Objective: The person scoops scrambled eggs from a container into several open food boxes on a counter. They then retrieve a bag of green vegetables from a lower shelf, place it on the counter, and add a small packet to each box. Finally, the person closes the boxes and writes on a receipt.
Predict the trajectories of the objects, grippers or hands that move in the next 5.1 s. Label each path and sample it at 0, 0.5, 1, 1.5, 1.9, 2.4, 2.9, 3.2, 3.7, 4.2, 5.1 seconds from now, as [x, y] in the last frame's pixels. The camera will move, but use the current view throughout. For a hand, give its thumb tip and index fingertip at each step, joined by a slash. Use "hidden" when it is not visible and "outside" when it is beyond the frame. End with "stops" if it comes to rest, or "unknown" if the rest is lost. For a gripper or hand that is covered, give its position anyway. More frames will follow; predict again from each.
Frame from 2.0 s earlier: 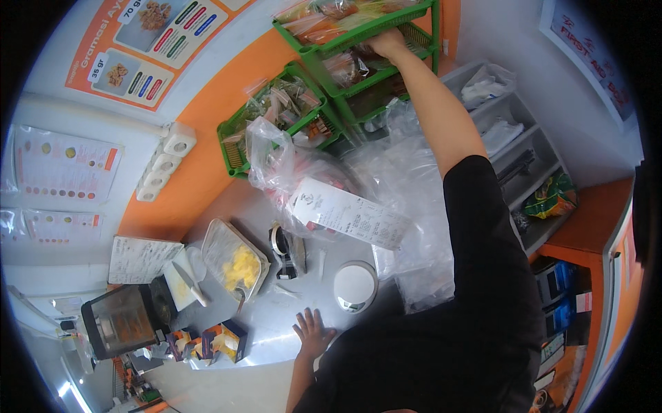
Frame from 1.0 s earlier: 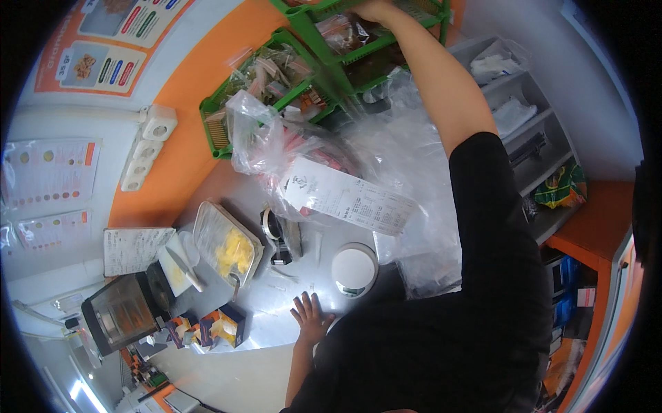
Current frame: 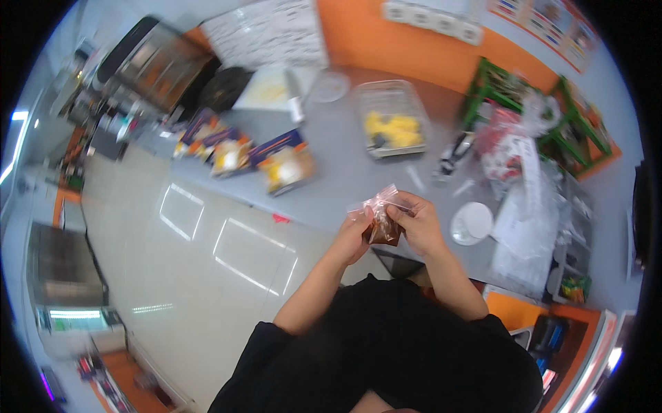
bunch of brown sauce packets: [381, 219] [241, 262] [203, 233] [222, 189] [221, 188] [189, 172] [190, 171] [191, 175] [185, 169] stops
small brown sauce packet: hidden [266, 223] [304, 187] hidden hidden hidden hidden hidden hidden hidden hidden
small brown sauce packet: hidden hidden hidden hidden hidden [238, 163] [216, 167] [216, 167] [216, 167] [216, 167] hidden
small brown sauce packet: hidden hidden hidden hidden hidden hidden hidden hidden [204, 134] [233, 153] hidden
left hand: [368, 211]/[382, 204] [232, 258]/[241, 246] [193, 228]/[204, 223] [218, 184]/[231, 182] [215, 179]/[229, 179] [189, 165]/[201, 164] [186, 163]/[200, 162] [186, 164]/[200, 168] [182, 160]/[197, 163] [181, 165]/[196, 168] [176, 177]/[191, 163]
right hand: [390, 209]/[385, 198] [269, 213]/[267, 210] [309, 186]/[307, 185] [274, 183]/[273, 165] [233, 183]/[239, 184] [238, 162]/[240, 158] [212, 173]/[216, 158] [194, 177]/[200, 165] [206, 131]/[207, 132] [236, 144]/[235, 147] [182, 165]/[185, 160]

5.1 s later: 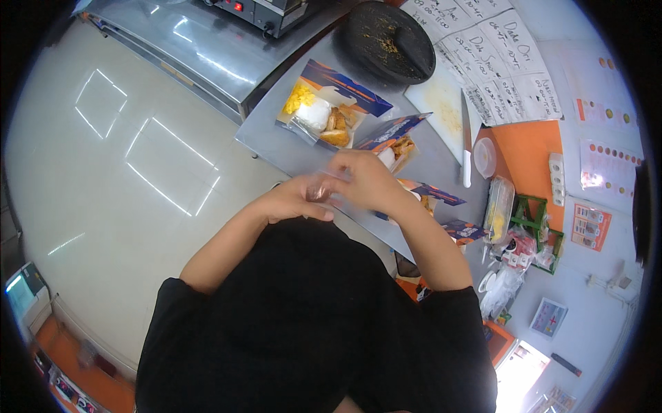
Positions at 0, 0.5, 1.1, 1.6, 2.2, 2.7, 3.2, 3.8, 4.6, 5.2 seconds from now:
bunch of brown sauce packets: [320, 188] [320, 95] hidden hidden hidden hidden hidden hidden hidden hidden
white paper receipt: hidden hidden hidden hidden hidden [473, 254] [460, 257] [446, 265] [454, 246] [452, 249]
left hand: [331, 217]/[347, 182] [305, 167]/[310, 161] [303, 165]/[311, 160] [324, 141]/[324, 123] unknown
right hand: [330, 181]/[332, 167] [333, 97]/[330, 87] [322, 115]/[324, 91] [390, 224]/[396, 220] [440, 272]/[447, 270] [449, 269]/[469, 242] [458, 259]/[459, 254] [438, 263]/[442, 254] [485, 258]/[487, 256] [445, 251]/[449, 240]

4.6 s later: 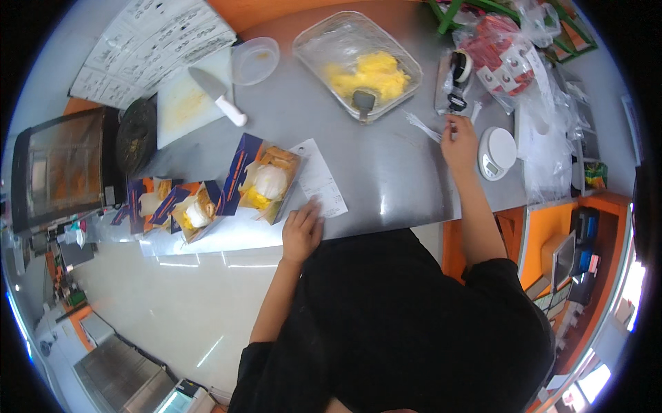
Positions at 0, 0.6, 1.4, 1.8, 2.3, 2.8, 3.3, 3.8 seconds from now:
black pen: hidden hidden [526, 351] [526, 351] [525, 350] [539, 346] [538, 303] [376, 201]
left hand: [323, 219]/[322, 204] [334, 226]/[328, 207] [311, 203]/[307, 184] [321, 203]/[315, 185] [307, 195]/[298, 177] [309, 197]/[300, 180] [321, 207]/[315, 189] [333, 214]/[317, 189]
right hand: [446, 126]/[446, 119] [336, 187]/[325, 171] [458, 231]/[457, 234] [494, 329]/[493, 330] [516, 335]/[519, 338] [536, 338]/[545, 347] [535, 296]/[557, 294] [366, 190]/[366, 185]

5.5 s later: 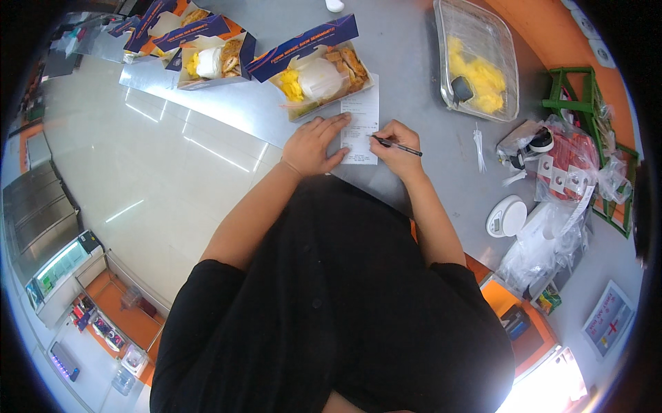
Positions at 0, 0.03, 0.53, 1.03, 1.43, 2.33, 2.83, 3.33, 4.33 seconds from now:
purple and orange meal box: [318, 75] [318, 75] [318, 75] [318, 75] [310, 69] [308, 66] [306, 68] [307, 66] [314, 80]
black pen: [397, 146] [397, 146] [421, 145] [433, 138] stops
left hand: [345, 149]/[349, 117] [346, 149]/[349, 117] [346, 149]/[348, 118] [291, 112]/[274, 101] [307, 129]/[302, 104] [289, 61]/[265, 60] [291, 64]/[269, 61] [285, 69]/[267, 59] [276, 98]/[271, 69]
right hand: [374, 140]/[382, 139] [374, 140]/[382, 139] [386, 140]/[395, 137] [403, 109]/[414, 98] [326, 47]/[356, 2] [331, 96]/[323, 94] [326, 91]/[321, 86] [334, 53]/[359, 29] [360, 55]/[340, 40]

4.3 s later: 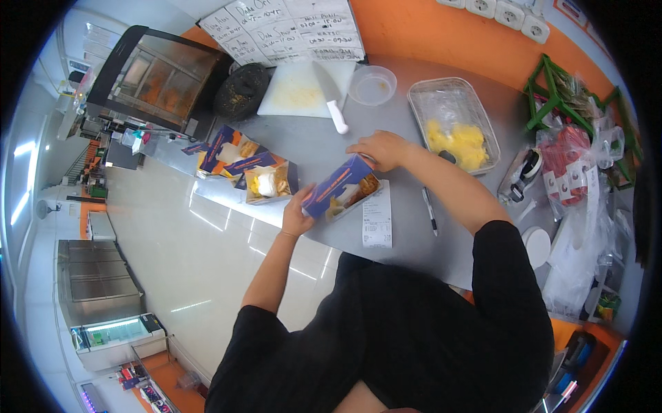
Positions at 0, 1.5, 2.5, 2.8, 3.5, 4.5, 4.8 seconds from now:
purple and orange meal box: [341, 189] [345, 195] [349, 207] stops
white paper receipt: [376, 214] [376, 214] [337, 208] [347, 211] stops
strip of clear tape: hidden hidden hidden hidden [509, 192] [455, 199] [354, 175]
left hand: [318, 206]/[311, 185] [348, 214]/[321, 186] [343, 199]/[323, 167] [349, 203]/[347, 185] [347, 199]/[349, 188] [350, 200]/[352, 187] [352, 197]/[354, 182]
right hand: [368, 162]/[352, 154] [374, 201]/[363, 187] [383, 228]/[382, 219] [519, 193]/[525, 192] [515, 186]/[516, 185] [445, 206]/[447, 204] [356, 180]/[357, 176]

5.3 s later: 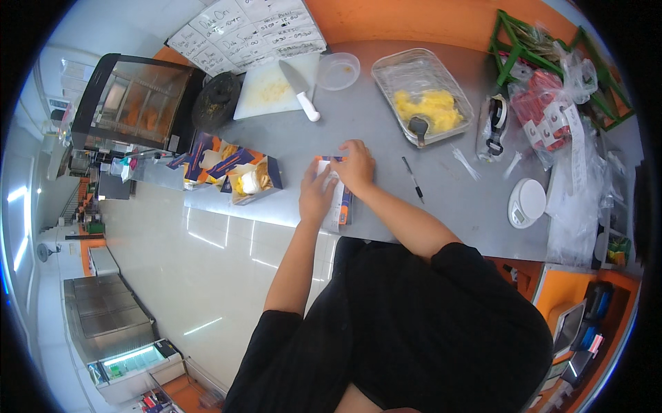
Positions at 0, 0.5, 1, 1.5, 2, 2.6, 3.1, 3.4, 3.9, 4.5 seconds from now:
purple and orange meal box: [332, 191] [333, 192] [332, 191] [330, 193] [337, 192] [324, 193] [317, 193] [321, 197] [335, 214] [337, 185]
white paper receipt: [330, 195] [330, 191] [327, 190] [326, 193] [334, 192] [314, 196] [303, 196] [310, 200] [314, 208] [327, 189]
strip of clear tape: hidden hidden hidden [491, 156] [444, 169] [353, 192] [338, 191] [343, 197] [350, 216] hidden
left hand: [335, 181]/[330, 166] [329, 179]/[325, 164] [331, 182]/[323, 188] [335, 189]/[316, 192] [328, 177]/[325, 190] [314, 195]/[317, 192] [304, 196]/[312, 186] [312, 200]/[311, 187] [312, 211]/[332, 203] [326, 185]/[339, 181]
right hand: [335, 158]/[340, 155] [356, 155]/[358, 145] [496, 131]/[492, 140] [489, 157]/[489, 158] [436, 177]/[436, 175] [365, 188]/[360, 182] [344, 194]/[343, 191] [347, 199]/[354, 195] [352, 221]/[358, 217] [360, 180]/[359, 171]

